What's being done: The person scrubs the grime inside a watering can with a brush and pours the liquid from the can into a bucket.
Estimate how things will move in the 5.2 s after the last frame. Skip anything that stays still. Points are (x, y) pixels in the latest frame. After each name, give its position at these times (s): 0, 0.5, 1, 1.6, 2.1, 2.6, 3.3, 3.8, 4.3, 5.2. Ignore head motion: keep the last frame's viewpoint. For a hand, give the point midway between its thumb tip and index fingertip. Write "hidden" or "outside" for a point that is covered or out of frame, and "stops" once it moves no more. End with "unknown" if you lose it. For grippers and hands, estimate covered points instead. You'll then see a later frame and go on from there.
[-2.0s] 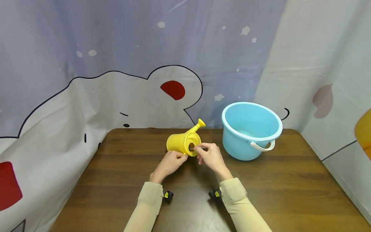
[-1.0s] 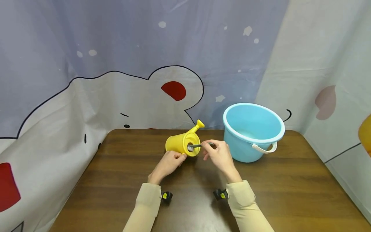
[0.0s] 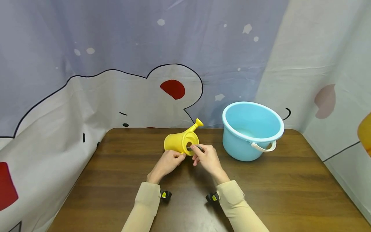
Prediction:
yellow watering can: (181, 142) (180, 142) (181, 143) (181, 143) (182, 142) (182, 143) (181, 142) (179, 141) (178, 141) (174, 138)
gray-green scrub brush: (193, 148) (197, 147) (194, 147) (195, 148) (197, 148) (193, 149) (197, 147) (198, 146) (199, 145) (210, 136)
left hand: (181, 159) (181, 159) (181, 159) (182, 160) (181, 160) (181, 160) (180, 158) (180, 157) (180, 156) (176, 153)
right hand: (190, 148) (199, 148) (196, 148) (196, 148) (200, 149) (191, 151) (201, 150) (206, 149) (209, 148) (219, 142)

